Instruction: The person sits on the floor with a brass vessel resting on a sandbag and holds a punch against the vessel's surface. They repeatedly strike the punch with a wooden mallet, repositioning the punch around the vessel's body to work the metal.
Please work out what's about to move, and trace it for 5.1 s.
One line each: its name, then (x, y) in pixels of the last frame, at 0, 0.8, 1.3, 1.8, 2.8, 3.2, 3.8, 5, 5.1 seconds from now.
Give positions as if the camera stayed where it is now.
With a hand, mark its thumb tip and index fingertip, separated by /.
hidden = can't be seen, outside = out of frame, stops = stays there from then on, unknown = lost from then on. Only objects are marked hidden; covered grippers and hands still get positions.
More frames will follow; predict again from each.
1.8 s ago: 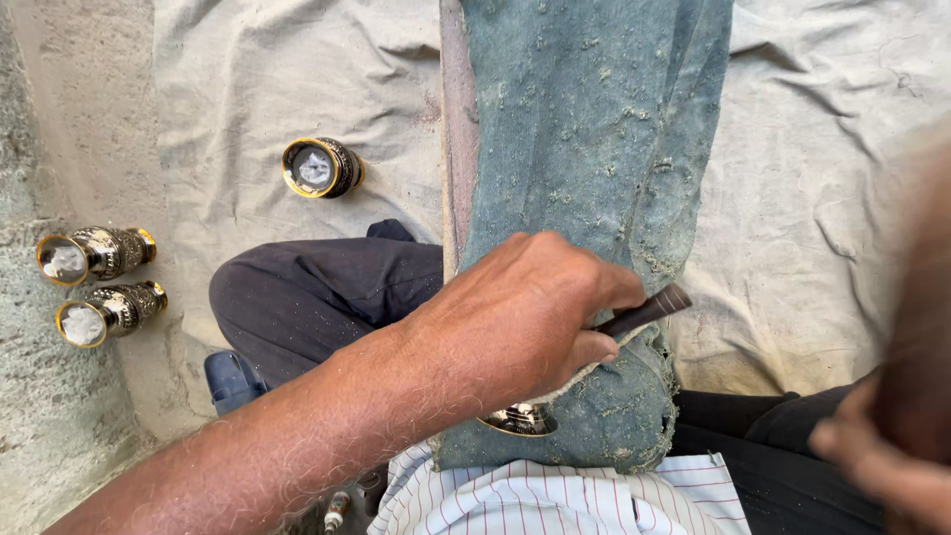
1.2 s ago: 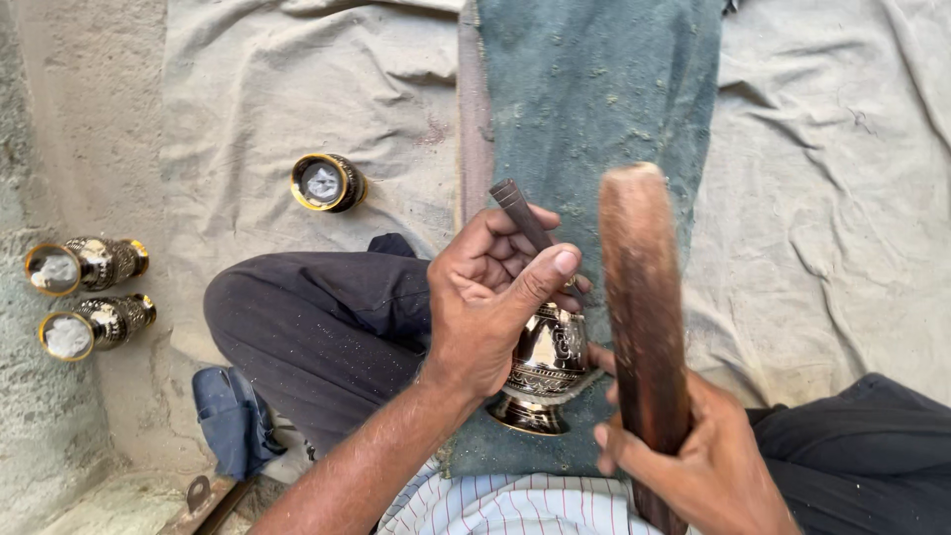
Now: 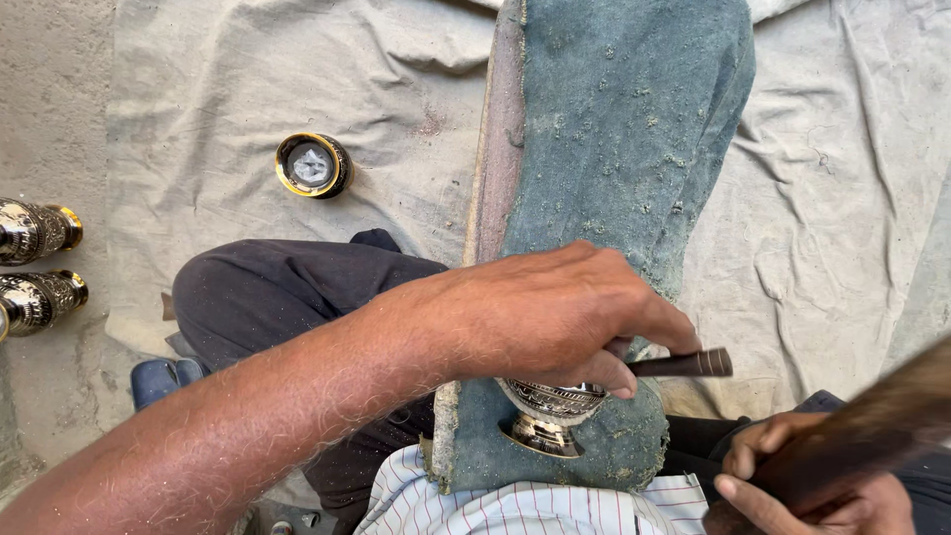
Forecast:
wooden mallet stick: (847, 443) (901, 435) (924, 406) (792, 130) (833, 426) (829, 358) (756, 326) (678, 237) (785, 191)
dark metal punch: (669, 366) (648, 348) (571, 298) (559, 300) (657, 322) (654, 342) (637, 326) (595, 301) (609, 307)
left hand: (625, 402)/(690, 351) (615, 391)/(662, 329) (589, 343)/(548, 326) (580, 341)/(547, 322) (633, 376)/(658, 309) (623, 384)/(667, 320) (618, 371)/(641, 308) (596, 349)/(583, 289) (604, 357)/(601, 294)
right hand: (753, 475)/(762, 439) (832, 447)/(821, 406) (845, 391)/(865, 377) (807, 262)/(783, 208) (756, 435)/(778, 408) (722, 420)/(746, 396) (765, 410)/(769, 359) (766, 294)/(738, 259) (758, 330)/(753, 278)

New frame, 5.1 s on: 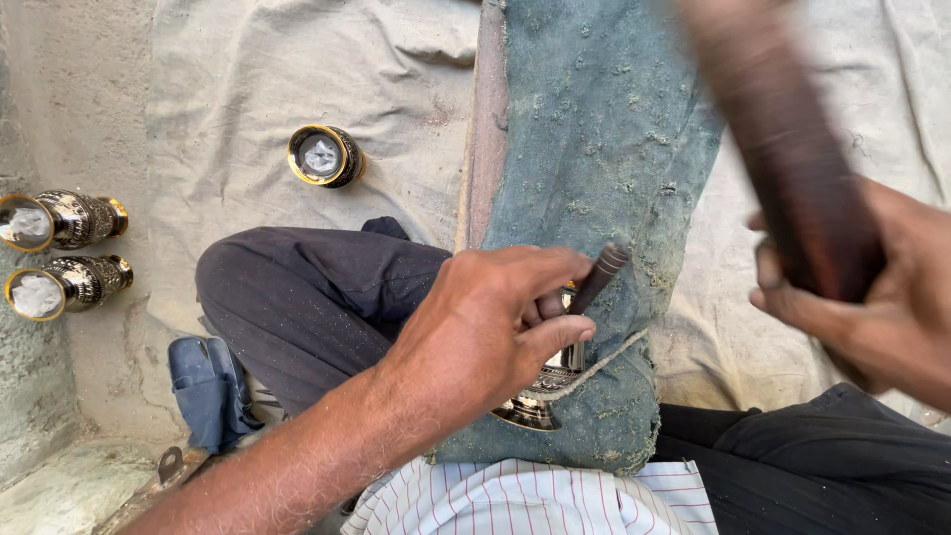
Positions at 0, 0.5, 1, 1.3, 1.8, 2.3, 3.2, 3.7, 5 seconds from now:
wooden mallet stick: (795, 171) (841, 327) (844, 406) (801, 342) (845, 363) (893, 233) (697, 189) (917, 264) (708, 340)
dark metal punch: (591, 287) (631, 318) (640, 315) (646, 326) (645, 325) (600, 283) (536, 296) (609, 291) (526, 238)
left hand: (586, 336)/(584, 275) (602, 367)/(629, 305) (618, 359)/(660, 295) (615, 362)/(675, 302) (614, 365)/(667, 305) (591, 331)/(598, 281) (563, 318)/(529, 306) (604, 337)/(610, 277) (557, 262)/(547, 228)
right hand: (766, 317)/(761, 263) (734, 413)/(757, 392) (736, 419)/(765, 392) (713, 408)/(739, 382) (729, 408)/(747, 383) (797, 347)/(815, 329) (800, 223)/(786, 169) (832, 311)/(854, 297) (617, 424)/(632, 379)

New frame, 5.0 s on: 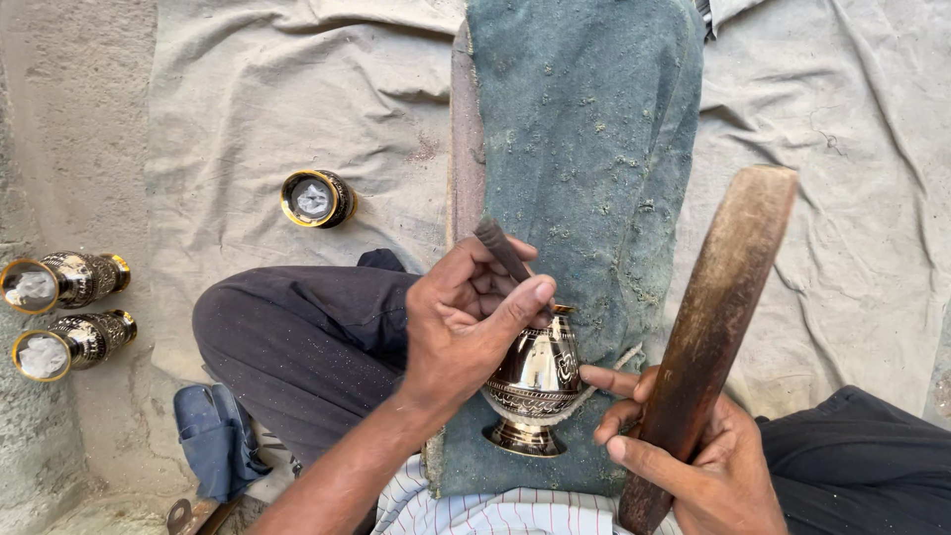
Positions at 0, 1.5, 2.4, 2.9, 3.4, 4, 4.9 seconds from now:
wooden mallet stick: (706, 349) (936, 440) (704, 146) (712, 171) (880, 236) (897, 437) (763, 188)
dark metal punch: (513, 265) (652, 359) (554, 273) (515, 289) (617, 291) (655, 361) (567, 284)
left hand: (544, 286)/(532, 253) (613, 381)/(661, 362) (565, 314)/(554, 271) (547, 311)/(519, 305) (604, 337)/(618, 276) (609, 383)/(671, 345) (567, 331)/(563, 283)
right hand: (623, 443)/(634, 395) (758, 478)/(782, 474) (769, 267)/(742, 195) (787, 209)/(745, 121) (817, 348)/(840, 301) (794, 472)/(843, 466) (818, 312)/(812, 217)

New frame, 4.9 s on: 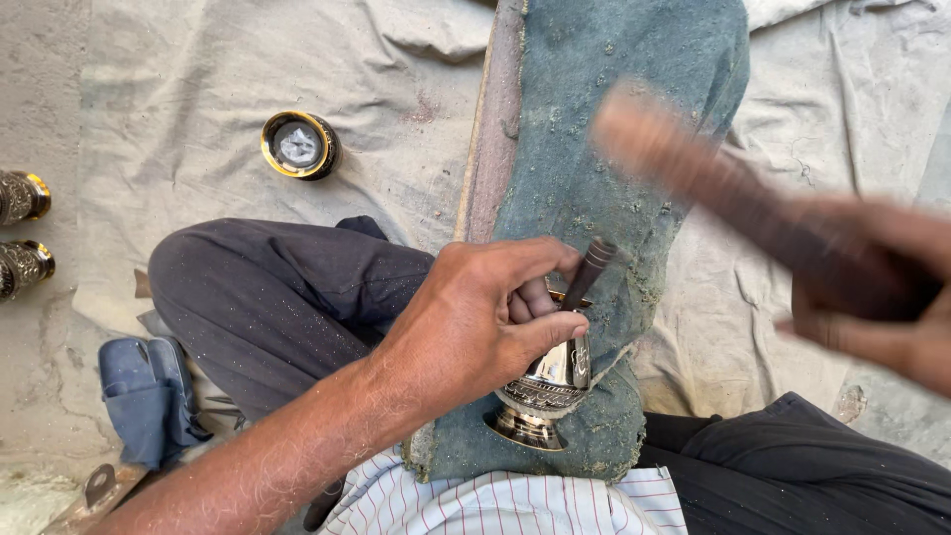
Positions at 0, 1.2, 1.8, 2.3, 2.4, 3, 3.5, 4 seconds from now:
wooden mallet stick: (758, 208) (864, 233) (751, 330) (877, 434) (804, 446) (807, 314) (710, 159) (708, 156)
dark metal punch: (584, 279) (598, 275) (632, 307) (653, 363) (654, 374) (620, 318) (549, 289) (532, 301)
left hand: (579, 327)/(578, 278) (596, 325)/(591, 281) (613, 355)/(635, 294) (607, 399)/(667, 351) (608, 401)/(672, 359) (604, 363)/(635, 304) (560, 334)/(548, 294) (562, 335)/(530, 322)
right hand: (788, 330)/(797, 242) (769, 303)/(786, 271) (754, 422)/(773, 378) (739, 490)/(774, 497) (731, 488)/(765, 477) (817, 387)/(829, 374) (765, 263)/(756, 195) (797, 219)/(780, 158)

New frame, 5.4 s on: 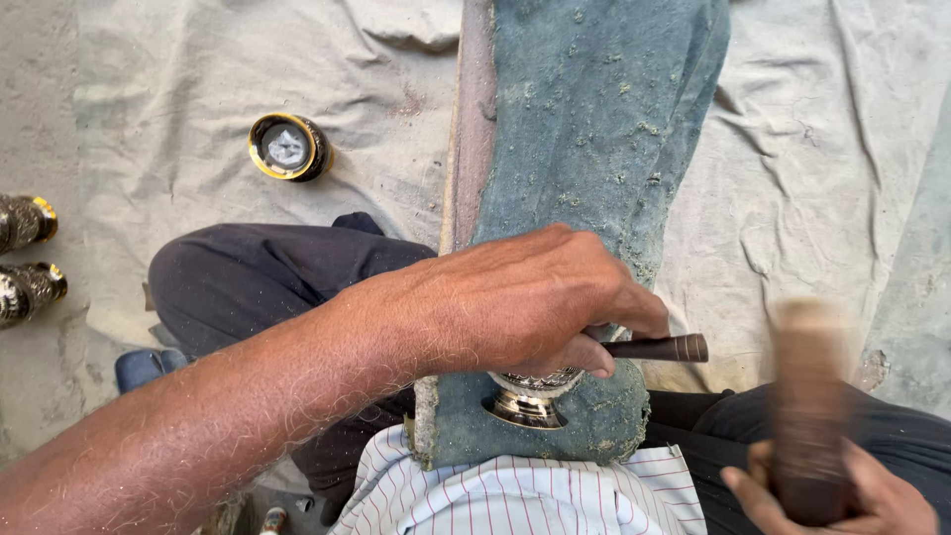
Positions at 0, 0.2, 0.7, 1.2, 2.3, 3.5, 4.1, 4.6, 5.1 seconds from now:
wooden mallet stick: (810, 416) (782, 456) (848, 357) (768, 274) (762, 328) (642, 321) (776, 302) (811, 345) (761, 354)
dark metal punch: (648, 349) (653, 373) (622, 288) (593, 281) (628, 305) (579, 226) (642, 272) (661, 318) (655, 326)
engraved brass vessel: (535, 383) (535, 383) (535, 383) (535, 383) (535, 383) (549, 352) (540, 351) stops
left hand: (605, 385)/(670, 335) (603, 396)/(670, 362) (615, 340)/(626, 280) (584, 331)/(588, 269) (614, 345)/(635, 282) (594, 272)/(598, 225) (625, 312)/(662, 249) (622, 344)/(691, 305) (618, 346)/(677, 323)
right hand: (754, 481)/(782, 472) (768, 484)/(800, 516) (771, 451)/(803, 409) (785, 355)/(801, 310) (773, 393)/(783, 342) (602, 395)/(617, 326) (694, 393)/(713, 354) (690, 382)/(711, 364) (718, 393)/(734, 374)

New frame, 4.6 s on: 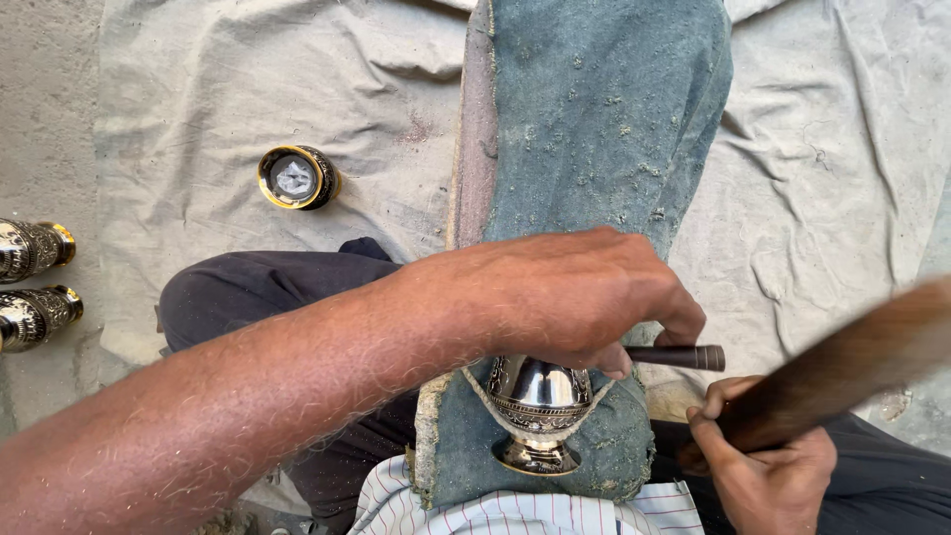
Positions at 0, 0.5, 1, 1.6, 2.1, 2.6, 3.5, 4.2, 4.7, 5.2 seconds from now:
wooden mallet stick: (825, 379) (773, 386) (763, 263) (872, 82) (907, 316) (852, 332) (909, 222) (767, 66) (938, 164) (738, 274)
dark metal punch: (666, 357) (660, 365) (615, 286) (533, 279) (609, 287) (653, 323) (597, 291) (512, 302) (585, 294) (605, 293)
left hand: (626, 383)/(697, 344) (622, 385)/(682, 362) (599, 334)/(616, 280) (555, 311)/(527, 289) (602, 336)/(611, 268) (621, 364)/(660, 308) (592, 342)/(599, 283) (545, 328)/(513, 320) (588, 342)/(575, 280) (598, 341)/(597, 288)
right hand: (699, 412)/(721, 395) (729, 425)/(745, 405) (792, 350)/(798, 319) (776, 178)/(771, 96) (872, 261)/(857, 198) (758, 431)/(792, 415) (795, 381)/(797, 296) (739, 178)/(713, 120) (806, 166)/(813, 144) (764, 365)/(773, 312)

